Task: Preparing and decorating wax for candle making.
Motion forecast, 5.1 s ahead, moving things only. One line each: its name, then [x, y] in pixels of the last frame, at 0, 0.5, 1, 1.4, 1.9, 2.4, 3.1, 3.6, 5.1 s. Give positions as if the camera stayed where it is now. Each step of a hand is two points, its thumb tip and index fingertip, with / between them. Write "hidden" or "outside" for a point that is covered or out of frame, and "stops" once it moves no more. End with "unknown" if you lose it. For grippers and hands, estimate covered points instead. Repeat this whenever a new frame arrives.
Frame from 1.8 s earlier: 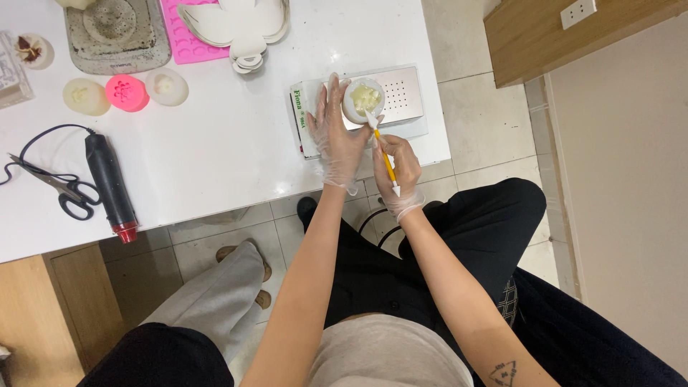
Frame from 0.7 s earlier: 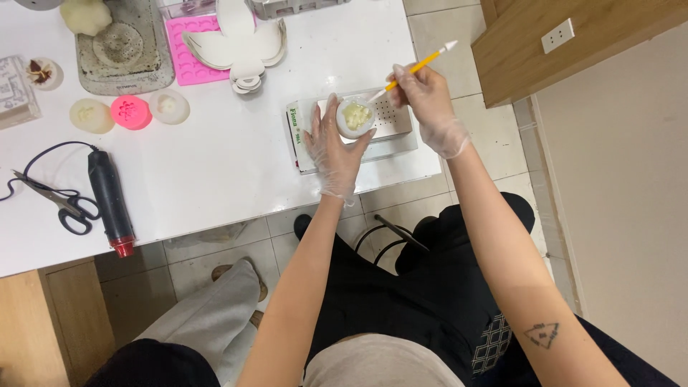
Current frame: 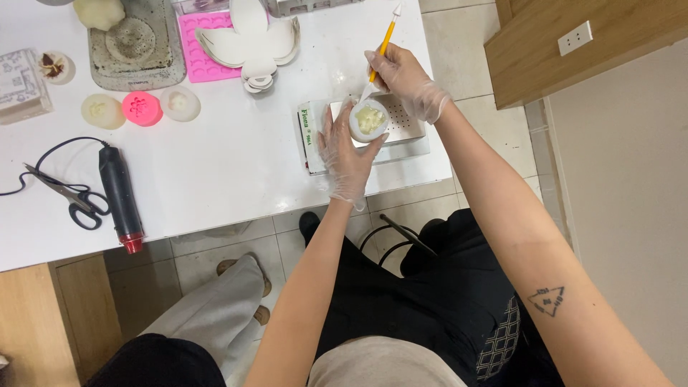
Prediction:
yellow sculpting tool with white tips: [382, 52] [391, 60] [402, 68] [409, 82] [420, 111] [421, 134] [414, 151] [410, 155] [381, 171]
left hand: [386, 136]/[350, 104] [386, 137]/[350, 104] [386, 137]/[350, 104] [385, 138]/[349, 104] [383, 137]/[346, 104] [381, 138]/[346, 103] [375, 153]/[360, 98] stops
right hand: [368, 53]/[368, 69] [378, 58]/[380, 76] [389, 67]/[389, 83] [397, 76]/[397, 91] [413, 100]/[406, 113] [414, 120]/[407, 130] [405, 134]/[405, 150] [401, 138]/[400, 154] [371, 148]/[372, 158]

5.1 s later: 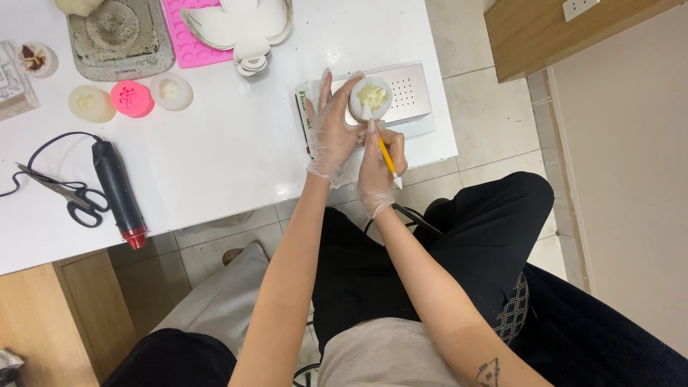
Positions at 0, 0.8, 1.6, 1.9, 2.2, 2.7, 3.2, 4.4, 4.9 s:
yellow sculpting tool with white tips: [384, 149] [385, 145] [391, 159] [405, 155] [391, 146] [409, 153] [457, 85] [425, 90] [461, 121]
left hand: [376, 127]/[361, 78] [375, 125]/[361, 76] [378, 126]/[359, 78] [380, 124]/[357, 79] [377, 125]/[358, 79] [380, 125]/[356, 79] [400, 111]/[345, 88] [372, 135]/[357, 75] [392, 118]/[332, 82]
right hand: [372, 126]/[373, 137] [370, 128]/[380, 130] [378, 144]/[386, 143] [391, 137]/[400, 136] [382, 131]/[387, 127] [396, 139]/[405, 139] [438, 72]/[438, 68] [405, 79]/[402, 87] [443, 106]/[438, 108]

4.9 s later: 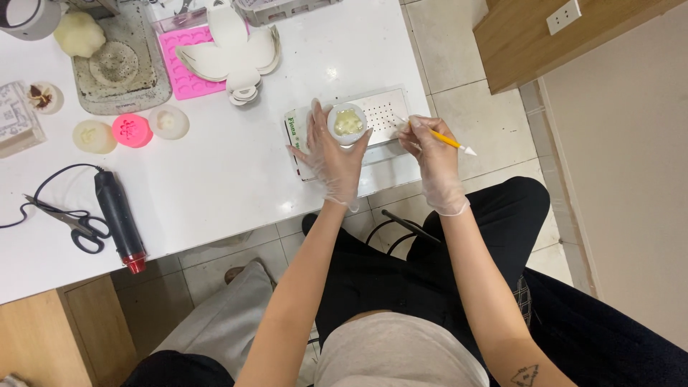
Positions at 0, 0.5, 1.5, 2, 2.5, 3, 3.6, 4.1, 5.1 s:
yellow sculpting tool with white tips: [435, 134] [437, 185] [387, 183] [394, 178] [387, 174] [396, 175] [392, 150] [391, 141] [401, 183]
left hand: [373, 134]/[313, 103] [372, 139]/[333, 96] [361, 191]/[356, 154] [363, 192]/[355, 152] [368, 187]/[354, 150] [375, 182]/[357, 149] [361, 153]/[347, 126] [361, 158]/[350, 134] [369, 198]/[353, 162]
right hand: [417, 121]/[414, 124] [424, 172]/[421, 177] [378, 165]/[378, 178] [384, 160]/[385, 172] [375, 157]/[378, 170] [383, 158]/[384, 169] [371, 140]/[374, 142] [369, 133]/[373, 137] [389, 169]/[392, 176]

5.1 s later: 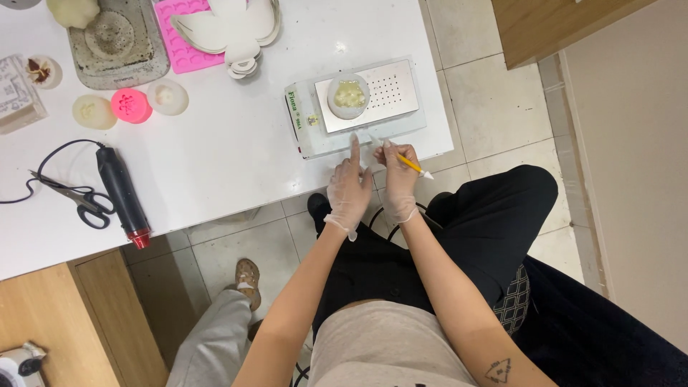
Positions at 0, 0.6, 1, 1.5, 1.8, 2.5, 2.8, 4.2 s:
yellow sculpting tool with white tips: [400, 157] [392, 159] [403, 149] [405, 116] [413, 120] [399, 111] [416, 115] [422, 108]
left hand: [368, 174]/[350, 136] [370, 171]/[352, 136] [362, 166]/[349, 137] [351, 153]/[332, 124] [348, 154]/[330, 127] [329, 151]/[300, 122] [284, 146]/[248, 136] [270, 128]/[240, 118]
right hand: [388, 143]/[390, 150] [378, 145]/[382, 154] [387, 134]/[389, 143] [387, 97]/[385, 110] [398, 101]/[394, 114] [380, 102]/[387, 110] [394, 105]/[399, 103] [405, 92]/[405, 105]

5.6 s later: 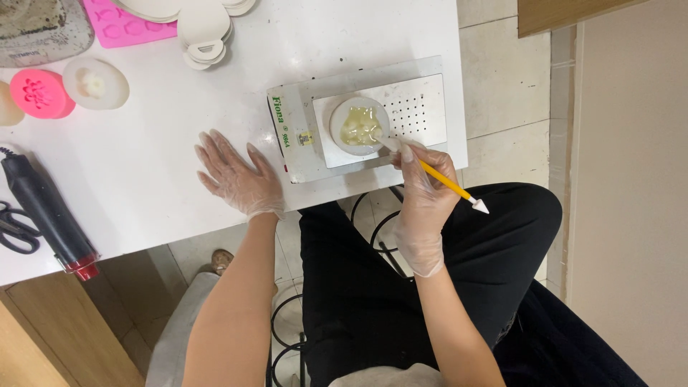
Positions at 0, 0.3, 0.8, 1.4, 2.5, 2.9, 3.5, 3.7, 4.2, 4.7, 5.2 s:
yellow sculpting tool with white tips: [433, 172] [439, 175] [442, 178] [495, 196] [482, 270] [441, 264] [382, 227] [323, 204] [188, 108] outside outside
round translucent silicone mold filled with wax: [359, 126] [359, 126] [359, 126] [359, 126] [359, 126] [359, 126] [359, 126] [359, 126] [359, 126] [359, 126] [383, 155]
left hand: [250, 147]/[210, 131] [249, 147]/[209, 130] [251, 146]/[211, 131] [250, 155]/[210, 140] [335, 277]/[353, 249] [451, 333]/[423, 293] [381, 281]/[379, 276] [331, 243]/[337, 251] [204, 137]/[219, 155] outside outside
right hand: [406, 151]/[412, 151] [413, 155]/[418, 156] [415, 157]/[418, 160] [486, 178]/[469, 183] [455, 268]/[530, 235] [426, 274]/[486, 242] [402, 272]/[400, 249] [397, 260]/[397, 217] [385, 181]/[394, 68] [391, 160]/[416, 60] [374, 189]/[388, 96]

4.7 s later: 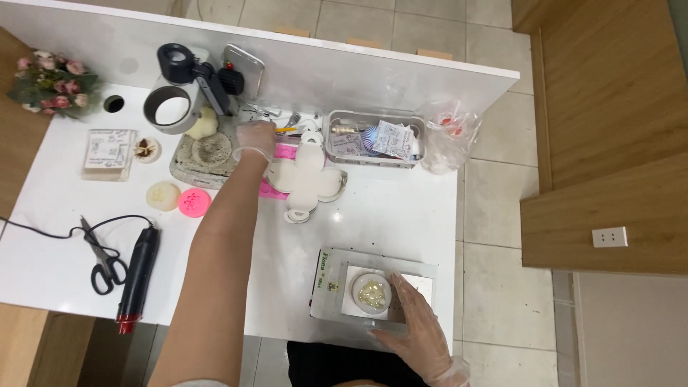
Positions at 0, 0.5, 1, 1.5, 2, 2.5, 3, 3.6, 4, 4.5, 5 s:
yellow sculpting tool with white tips: [279, 130] [277, 147] stops
round translucent silicone mold filled with wax: [372, 292] [366, 327] [369, 327] [364, 332] [363, 337] [360, 333] [332, 324] [237, 248] [200, 190] [202, 180] [190, 170]
left hand: [267, 132]/[269, 134] [289, 186]/[271, 158] [344, 351]/[327, 315] [349, 352]/[342, 311] [354, 359]/[344, 317] [359, 357]/[344, 314] [330, 350]/[317, 309] [238, 269]/[228, 239] [198, 207]/[189, 180] [207, 200]/[198, 179] [190, 194]/[179, 170]
right hand: [371, 333]/[398, 274] [354, 351]/[377, 289] [368, 354]/[373, 294] [367, 352]/[376, 303] [368, 358]/[373, 303] [367, 357]/[371, 296] [340, 349]/[339, 288] [244, 269]/[241, 220] [208, 206]/[210, 166] [197, 192]/[206, 162] [192, 187]/[206, 157]

